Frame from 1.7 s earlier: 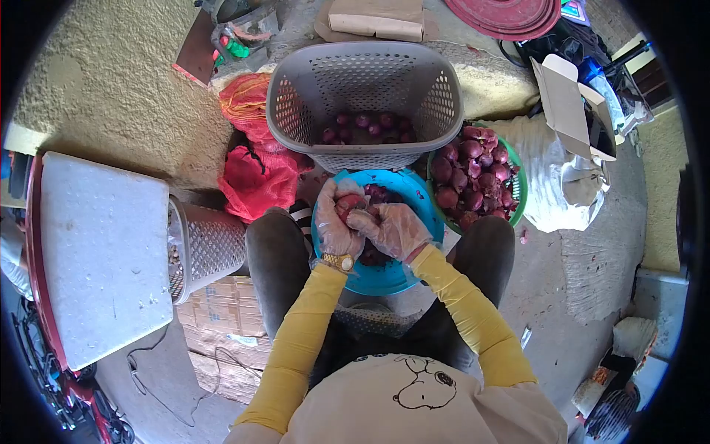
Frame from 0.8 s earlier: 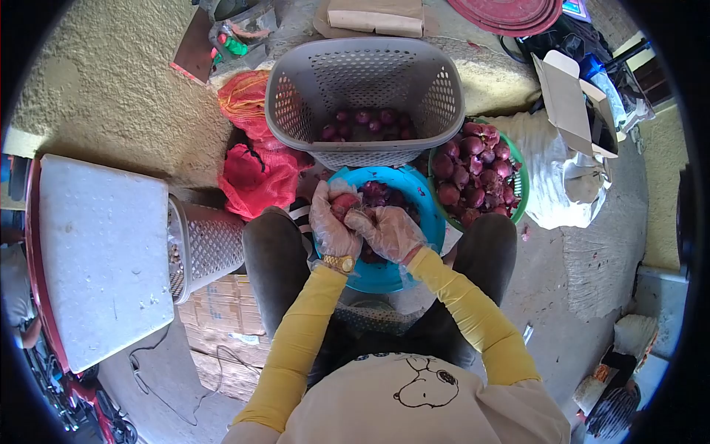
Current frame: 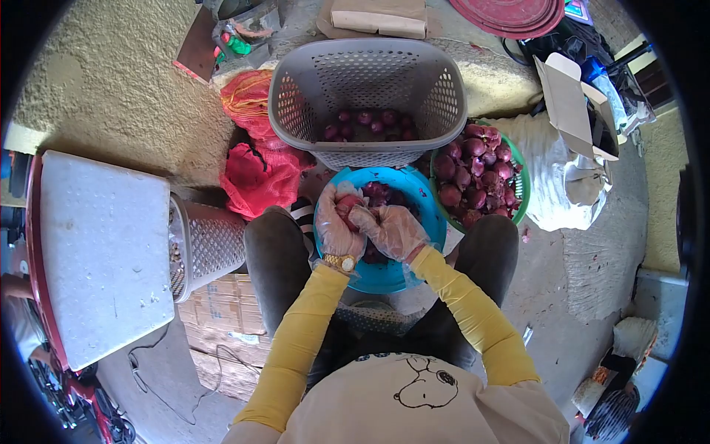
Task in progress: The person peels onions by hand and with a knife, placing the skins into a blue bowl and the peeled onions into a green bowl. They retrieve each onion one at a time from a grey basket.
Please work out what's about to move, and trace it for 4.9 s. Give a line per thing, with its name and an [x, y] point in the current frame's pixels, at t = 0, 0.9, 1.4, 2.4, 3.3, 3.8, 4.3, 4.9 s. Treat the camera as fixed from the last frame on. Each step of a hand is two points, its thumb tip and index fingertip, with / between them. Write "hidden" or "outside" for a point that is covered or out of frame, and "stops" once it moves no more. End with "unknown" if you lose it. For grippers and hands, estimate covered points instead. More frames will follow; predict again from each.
red onion: [349, 209] [350, 212] [344, 209] [333, 198] [335, 210] [304, 200] [299, 216] [269, 215]
red-handled knife: hidden hidden hidden hidden [364, 209] [338, 199] [334, 212] [331, 213]
left hand: [328, 184]/[343, 190] [333, 189]/[345, 189] [323, 186]/[336, 189] [314, 184]/[322, 177] [355, 218]/[334, 193] [325, 205]/[300, 181] [314, 220]/[286, 201] [278, 225]/[257, 199]
right hand: [351, 216]/[364, 227] [349, 223]/[373, 220] [348, 218]/[361, 224] [391, 212]/[404, 209] [340, 200]/[345, 202] [321, 190]/[322, 197] [322, 208]/[320, 204] [325, 219]/[320, 203]

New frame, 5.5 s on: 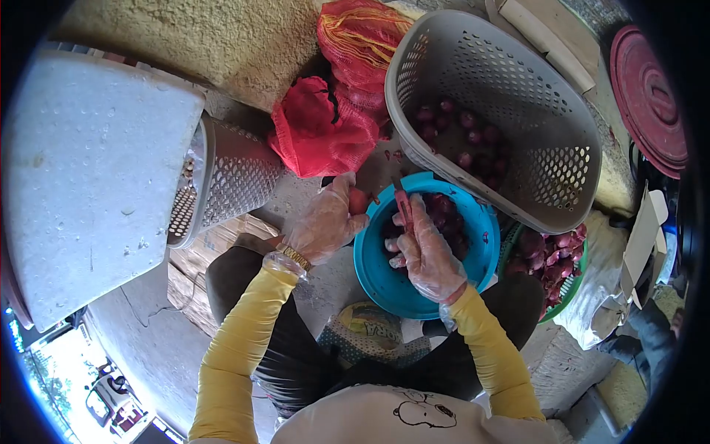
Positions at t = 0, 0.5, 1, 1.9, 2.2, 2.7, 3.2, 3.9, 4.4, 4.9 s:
red onion: [356, 201] [365, 208] [368, 202] [376, 206] [379, 208] [380, 215] [384, 222] [370, 201] [352, 185] [355, 181]
red-handled knife: [405, 213] [387, 214] [391, 208] [396, 211] [397, 212] [401, 220] [411, 237] [427, 220] [400, 205] [405, 183]
left hand: [364, 218]/[352, 180] [375, 227]/[358, 189] [380, 218]/[363, 178] [386, 226]/[372, 183] [393, 223]/[375, 183] [391, 232]/[372, 197] [390, 241]/[378, 203] [385, 219]/[376, 187] [335, 155]/[361, 168] [333, 151]/[361, 158]
right hand: [398, 237]/[403, 200] [393, 264]/[392, 212] [400, 262]/[401, 202] [402, 264]/[408, 204] [404, 262]/[409, 205] [406, 272]/[411, 217] [411, 273]/[422, 231] [433, 239]/[438, 224] [405, 219]/[392, 225] [384, 203]/[394, 182]

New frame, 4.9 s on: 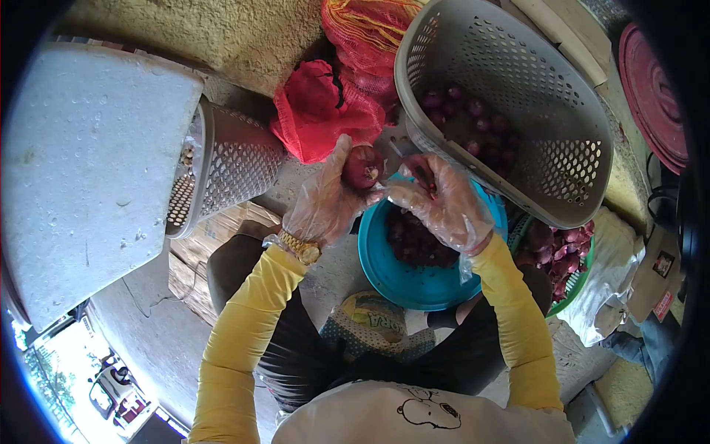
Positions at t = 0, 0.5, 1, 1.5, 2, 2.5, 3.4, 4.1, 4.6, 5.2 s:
red onion: [363, 168] [381, 186] [384, 187] [385, 188] [383, 197] [383, 197] [375, 179] [369, 167] [363, 173] [358, 188]
red-handled knife: [416, 170] [414, 186] [416, 185] [418, 186] [416, 190] [415, 189] [440, 213] [436, 200] [417, 172] [401, 186]
left hand: [339, 135]/[369, 143] [363, 144]/[395, 174] [370, 146]/[399, 174] [373, 146]/[400, 178] [382, 157]/[395, 202] [385, 166]/[396, 197] [366, 150]/[382, 153] [389, 191]/[381, 147] [383, 201]/[373, 140] [377, 228]/[373, 159]
right hand: [395, 191]/[404, 169] [386, 217]/[413, 188] [387, 217]/[417, 185] [389, 219]/[417, 186] [391, 223]/[413, 188] [393, 208]/[406, 200] [418, 227]/[451, 219] [418, 221]/[441, 204] [386, 213]/[414, 171] [387, 221]/[403, 182]

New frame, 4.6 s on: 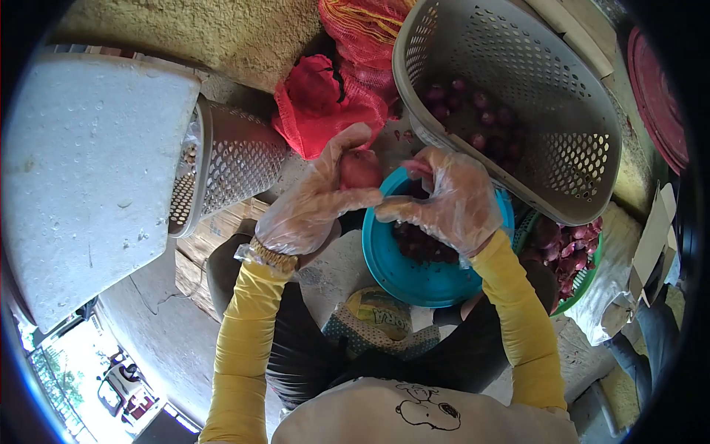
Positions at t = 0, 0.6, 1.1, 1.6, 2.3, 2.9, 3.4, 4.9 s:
red onion: [359, 170] [356, 185] [357, 185] [361, 181] [368, 165] [369, 158] [367, 167] [369, 166]
red-handled knife: [416, 168] [399, 182] [402, 182] [407, 180] [424, 173] stops
left hand: [381, 198]/[370, 135] [375, 226]/[371, 155] [374, 225]/[374, 154] [377, 217]/[377, 146] [377, 210]/[369, 125] [379, 177]/[373, 122] [363, 184]/[373, 116] [336, 162]/[373, 113]
right hand: [384, 211]/[414, 167] [385, 219]/[402, 178] [383, 218]/[406, 180] [388, 215]/[414, 185] [387, 205]/[431, 178] [383, 202]/[428, 178] [380, 213]/[434, 180] [382, 209]/[424, 178]

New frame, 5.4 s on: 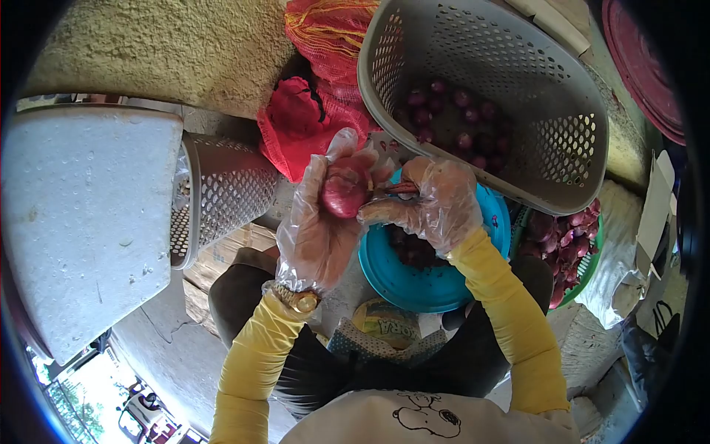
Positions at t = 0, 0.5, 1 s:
red onion: [345, 190] [337, 171] [343, 86]
red-handled knife: [401, 189] [404, 164] [415, 91]
left hand: [303, 157]/[350, 142] [301, 135]/[331, 127] [310, 53]/[348, 39]
right hand: [368, 222]/[410, 189] [363, 213]/[414, 171] [379, 136]/[422, 100]

